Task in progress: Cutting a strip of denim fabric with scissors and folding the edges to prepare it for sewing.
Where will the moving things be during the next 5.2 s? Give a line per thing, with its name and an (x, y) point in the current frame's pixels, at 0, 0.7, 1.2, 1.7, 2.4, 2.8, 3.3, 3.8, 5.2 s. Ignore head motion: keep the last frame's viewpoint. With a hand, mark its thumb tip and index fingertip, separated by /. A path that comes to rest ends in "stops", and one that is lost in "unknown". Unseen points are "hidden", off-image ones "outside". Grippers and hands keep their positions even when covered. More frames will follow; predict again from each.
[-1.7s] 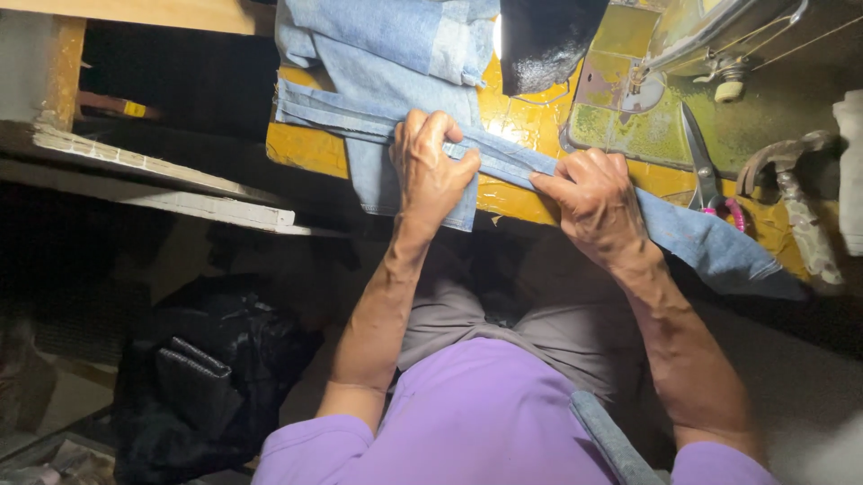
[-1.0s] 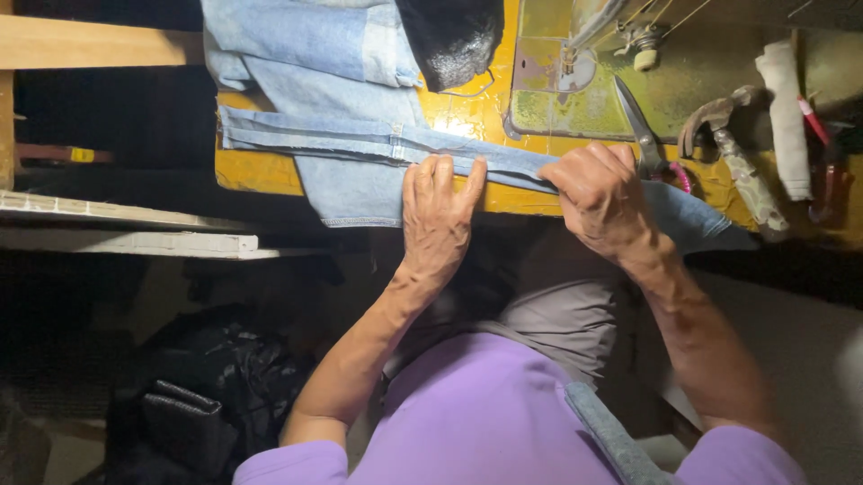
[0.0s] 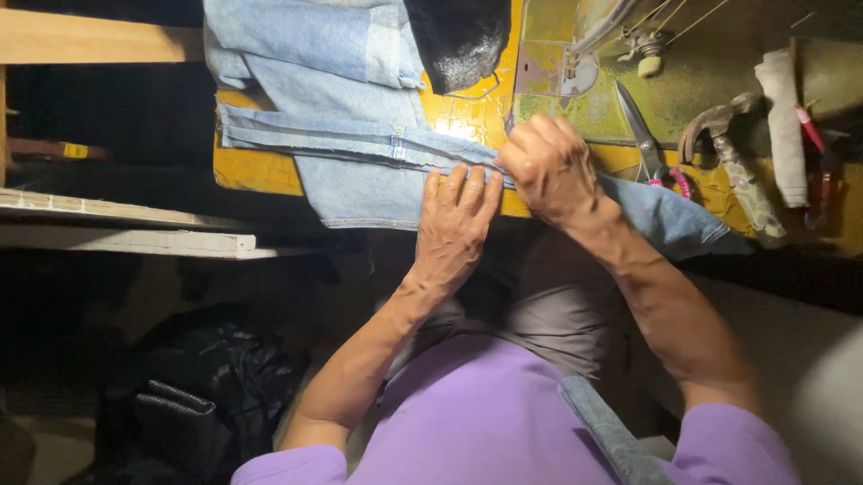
long light blue denim strip: (475, 156) (470, 154) (485, 157) (489, 157) (478, 161) (488, 165) (461, 145) (437, 153) (429, 141)
left hand: (483, 204)/(500, 178) (475, 202)/(494, 168) (492, 162)/(472, 164) (486, 164)/(465, 153) (422, 156)/(403, 140) (410, 152)/(391, 145) (297, 103)/(281, 88) (325, 133)/(336, 144) (420, 180)/(430, 158)
right hand: (497, 151)/(516, 166) (510, 166)/(508, 166) (517, 172)/(505, 172) (517, 173)/(507, 170) (515, 177)/(508, 172) (539, 176)/(533, 168) (605, 195)/(586, 187) (666, 214)/(646, 202) (456, 132)/(462, 138)

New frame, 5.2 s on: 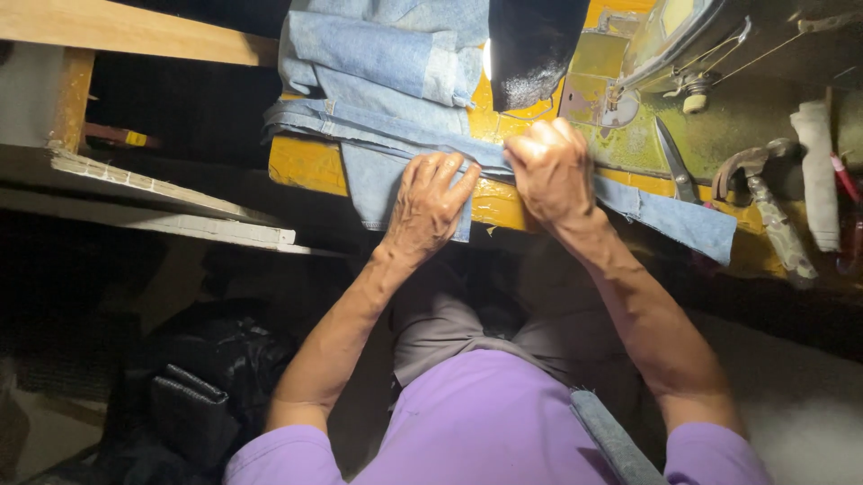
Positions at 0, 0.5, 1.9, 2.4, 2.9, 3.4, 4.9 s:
long light blue denim strip: (479, 154) (474, 151) (469, 143) (488, 149) (488, 148) (492, 151) (503, 149)
left hand: (465, 189)/(478, 170) (471, 195)/(483, 173) (453, 190)/(475, 155) (463, 193)/(488, 158) (489, 187)/(508, 169) (500, 197)/(519, 178) (520, 190)/(542, 170)
right hand: (505, 148)/(509, 154) (493, 144)/(503, 154) (485, 145)/(493, 151) (520, 156)/(526, 161) (534, 159)/(535, 161) (521, 153)/(535, 160) (592, 166)/(589, 170)

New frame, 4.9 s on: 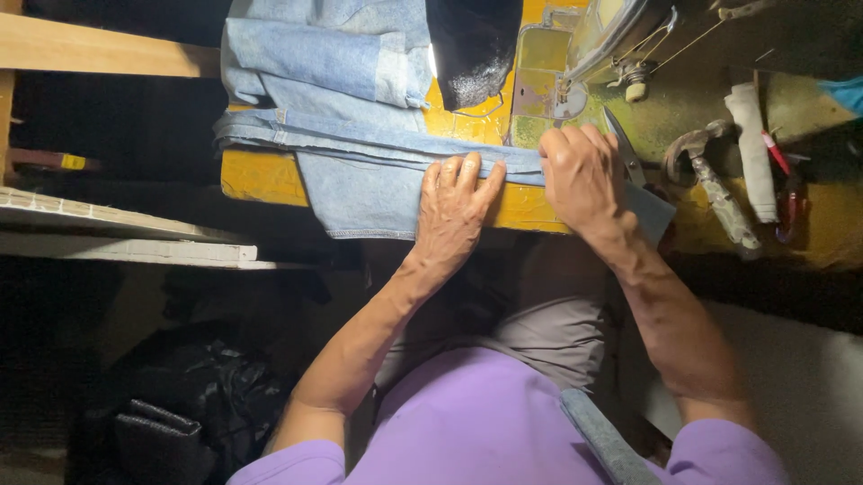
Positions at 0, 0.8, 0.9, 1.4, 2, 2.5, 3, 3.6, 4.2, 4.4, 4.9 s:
long light blue denim strip: (461, 147) (461, 146) (473, 147) (477, 153) (461, 157) (461, 157) (462, 159) (418, 156) stops
left hand: (482, 186)/(501, 165) (482, 175)/(485, 171) (491, 162)/(481, 166) (481, 163)/(460, 148) (429, 155)/(404, 138) (382, 148)/(362, 130) (351, 148)/(345, 143) (449, 205)/(459, 175) (459, 208)/(480, 189) (468, 209)/(489, 190) (470, 209)/(492, 192)
right hand: (549, 157)/(546, 161) (518, 170)/(503, 165) (521, 169)/(504, 167) (531, 168)/(509, 171) (532, 169)/(510, 170) (530, 168)/(511, 170) (518, 174)/(505, 172) (503, 197)/(499, 181) (542, 183)/(544, 177) (511, 193)/(526, 183) (519, 162)/(528, 167)

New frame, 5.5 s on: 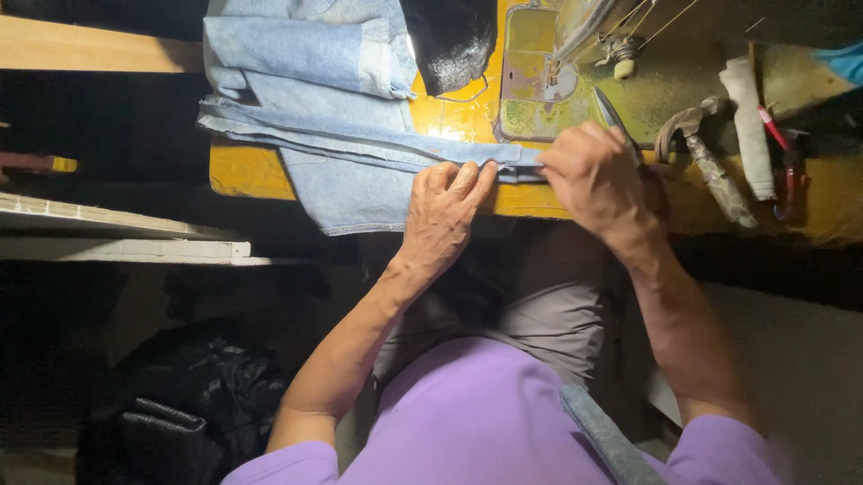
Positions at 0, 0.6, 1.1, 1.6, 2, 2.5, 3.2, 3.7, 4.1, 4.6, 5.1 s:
long light blue denim strip: (405, 150) (408, 150) (410, 151) (411, 150) (420, 123) (417, 122) (417, 127) (415, 126) (415, 124) stops
claw hammer with wrapped handle: (704, 159) (704, 159) (704, 159) (704, 159) (704, 159) (710, 160) (577, 150) (565, 147) (558, 136) (562, 127) (560, 153)
left hand: (470, 192)/(494, 167) (475, 190)/(504, 167) (483, 189)/(509, 168) (483, 189)/(513, 165) (500, 161)/(529, 123) (502, 151)/(529, 121) (492, 148)/(516, 131) (485, 149)/(510, 129) stops
right hand: (542, 165)/(544, 164) (520, 165)/(522, 155) (527, 154)/(527, 161) (529, 152)/(537, 152) (540, 120)/(556, 114) (708, 188)/(729, 167) (578, 174)/(585, 146) (564, 167)/(570, 136) (557, 160)/(563, 127) (565, 146)/(573, 116) (562, 174)/(568, 145)

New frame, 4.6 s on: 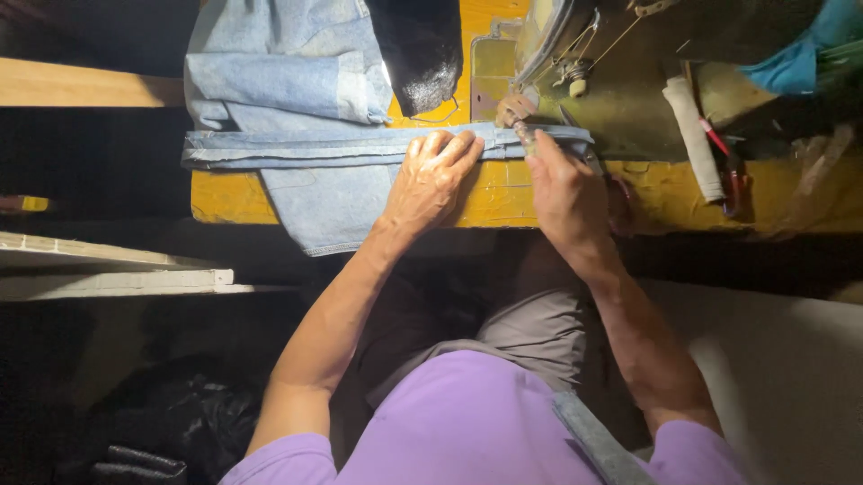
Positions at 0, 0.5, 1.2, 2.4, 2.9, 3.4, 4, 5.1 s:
long light blue denim strip: (388, 145) (387, 144) (388, 141) (385, 134) (392, 139) (409, 145) (409, 140) (401, 147)
claw hammer with wrapped handle: (529, 139) (529, 163) (543, 154) (505, 143) (517, 143) (549, 153) (525, 147) (563, 143)
left hand: (461, 163)/(482, 144) (461, 162)/(481, 144) (464, 150)/(481, 134) (434, 162)/(446, 137) (431, 138)/(429, 134) (457, 146)/(439, 121) (467, 137)/(448, 115) (472, 145)/(454, 136)
right hand: (534, 156)/(538, 130) (534, 183)/(537, 157) (546, 177)/(548, 152) (515, 156)/(514, 133) (516, 158)/(523, 137) (552, 168)/(558, 146) (529, 165)/(535, 140) (559, 166)/(569, 145)

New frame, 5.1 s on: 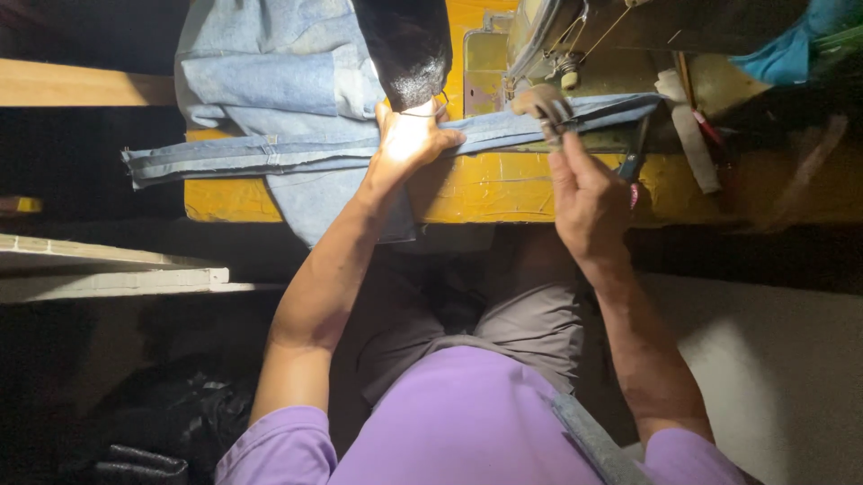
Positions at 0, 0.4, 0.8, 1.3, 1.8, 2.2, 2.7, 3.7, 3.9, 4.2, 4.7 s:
long light blue denim strip: (394, 141) (394, 141) (396, 142) (406, 142) (436, 144) (433, 147) (435, 147) (462, 147) (462, 145) (463, 146) (470, 140)
claw hammer with wrapped handle: (553, 135) (519, 146) (516, 139) (556, 140) (549, 142) (525, 145) (527, 143) (552, 146) (535, 147) (531, 149) (551, 151)
left hand: (464, 139)/(446, 130) (466, 137)/(448, 125) (466, 139)/(447, 128) (488, 136)/(475, 130) (450, 142)/(440, 138) (449, 141)/(438, 138) (448, 140)/(437, 136) (472, 141)/(457, 141) (472, 141)/(459, 141) (477, 139)/(464, 140) (469, 137)/(453, 139)
right hand: (550, 159)/(560, 137) (522, 163)/(526, 143) (519, 159)/(524, 137) (559, 157)/(565, 137) (552, 159)/(560, 139) (527, 160)/(531, 140) (530, 160)/(533, 141) (553, 162)/(557, 143) (538, 164)/(539, 147) (536, 166)/(538, 147) (554, 168)/(559, 149)

